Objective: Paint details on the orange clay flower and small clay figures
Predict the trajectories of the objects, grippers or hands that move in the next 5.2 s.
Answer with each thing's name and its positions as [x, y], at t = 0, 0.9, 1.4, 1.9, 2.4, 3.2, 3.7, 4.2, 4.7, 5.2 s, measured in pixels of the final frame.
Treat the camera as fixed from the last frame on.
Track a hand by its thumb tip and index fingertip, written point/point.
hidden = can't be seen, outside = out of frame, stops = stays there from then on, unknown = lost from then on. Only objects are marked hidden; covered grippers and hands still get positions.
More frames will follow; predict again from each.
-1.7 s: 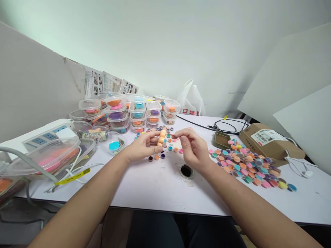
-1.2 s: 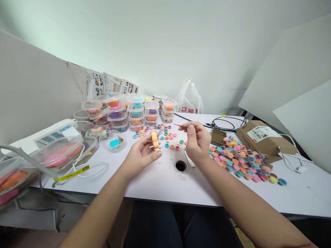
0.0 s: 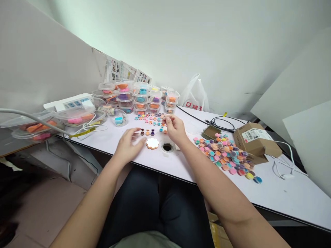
thin reddish paintbrush: [163, 120] [147, 132] [152, 132] [152, 137] [152, 138] [156, 138] [151, 139] [154, 137] [151, 138] [155, 132]
left hand: [146, 138]/[141, 129] [144, 135]/[142, 125] [144, 135]/[142, 125] [138, 143]/[141, 129] [159, 148]/[146, 133] [155, 146]/[146, 134] [156, 146]/[148, 132] stops
right hand: [166, 116]/[164, 120] [150, 129]/[148, 132] [151, 125]/[152, 132] [150, 128]/[156, 139] [150, 129]/[155, 138] [156, 128]/[161, 137] [150, 129]/[158, 139] [153, 127]/[161, 136] [150, 129]/[159, 138] [154, 122]/[158, 132]

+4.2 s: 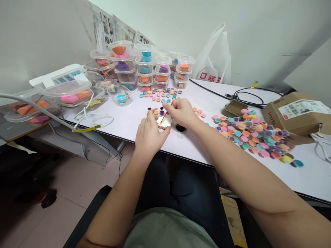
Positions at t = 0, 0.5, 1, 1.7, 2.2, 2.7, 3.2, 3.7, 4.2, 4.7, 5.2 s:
thin reddish paintbrush: [164, 116] [162, 118] [166, 110] [162, 107] [154, 111] [164, 112] [164, 113] [164, 113] [168, 111] stops
left hand: [167, 127]/[156, 111] [167, 127]/[156, 110] [168, 125]/[156, 109] [143, 115]/[140, 107] [154, 115]/[151, 113] [151, 116]/[148, 109] [169, 128]/[155, 117] [167, 126]/[157, 116] [167, 126]/[157, 117] [167, 125]/[157, 119] [167, 125]/[157, 120]
right hand: [163, 104]/[173, 115] [159, 106]/[171, 117] [164, 96]/[169, 110] [161, 99]/[162, 106] [159, 106]/[157, 112] [163, 102]/[165, 113] [162, 103]/[164, 116] [164, 103]/[166, 115] [168, 102]/[170, 113] [167, 100]/[167, 110] [171, 103]/[168, 110]

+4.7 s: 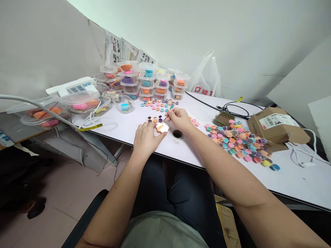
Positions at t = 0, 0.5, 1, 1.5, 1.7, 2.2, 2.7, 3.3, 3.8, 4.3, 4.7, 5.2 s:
thin reddish paintbrush: [166, 118] [167, 120] [167, 118] [156, 118] [154, 120] [162, 117] [166, 123] [167, 121] [167, 121] [163, 122] stops
left hand: [165, 132]/[157, 126] [165, 131]/[157, 127] [165, 133]/[155, 125] [152, 123]/[150, 123] [151, 124]/[151, 123] [150, 124]/[148, 122] [167, 134]/[157, 127] [167, 131]/[159, 130] stops
right hand: [166, 110]/[166, 119] [169, 112]/[166, 118] [170, 110]/[167, 116] [160, 113]/[158, 118] [159, 116]/[157, 120] [164, 112]/[161, 117] [166, 114]/[169, 124] [168, 112]/[173, 122] [167, 113]/[172, 122] [163, 115]/[169, 124] [164, 114]/[163, 123] [164, 115]/[162, 123]

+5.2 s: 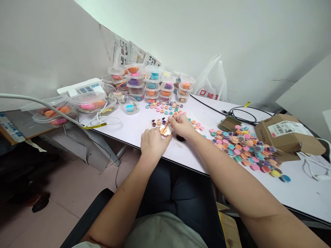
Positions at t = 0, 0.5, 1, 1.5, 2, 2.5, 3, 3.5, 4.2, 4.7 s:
right hand: [168, 117]/[165, 126] [165, 119]/[164, 127] [164, 122]/[167, 130] [164, 124]/[169, 131] [165, 122]/[168, 129] [163, 124]/[168, 132] [167, 120]/[169, 128] [167, 121]/[170, 129] [166, 119]/[169, 128] [167, 119]/[173, 127]

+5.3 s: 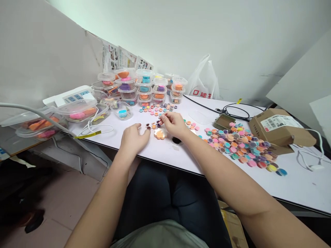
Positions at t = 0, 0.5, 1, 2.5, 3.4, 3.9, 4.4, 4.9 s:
thin reddish paintbrush: [160, 121] [154, 125] [161, 124] [159, 126] [161, 127] [162, 127] [159, 128] [156, 124]
left hand: [150, 131]/[143, 126] [150, 131]/[148, 129] [160, 139]/[149, 134] [165, 137]/[154, 135] [165, 137]/[154, 135] [166, 136]/[154, 135] [165, 136]/[154, 135] [156, 137]/[149, 133]

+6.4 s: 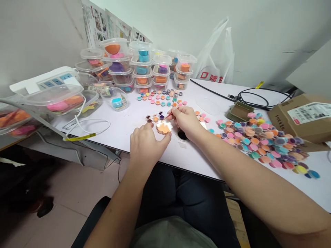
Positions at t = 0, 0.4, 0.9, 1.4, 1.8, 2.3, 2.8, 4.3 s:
thin reddish paintbrush: [168, 116] [166, 117] [166, 117] [163, 119] [165, 119] [164, 120] [160, 120] [157, 115]
left hand: [167, 133]/[153, 125] [167, 133]/[156, 128] [166, 133]/[156, 128] [167, 133]/[156, 129] [166, 133]/[157, 129] [167, 133]/[157, 130] [165, 133]/[157, 132] [150, 128]/[149, 124]
right hand: [170, 107]/[168, 114] [167, 109]/[165, 116] [168, 109]/[166, 118] [163, 110]/[163, 119] [163, 108]/[165, 120] [163, 109]/[167, 121] [159, 111]/[165, 123] [159, 108]/[159, 115]

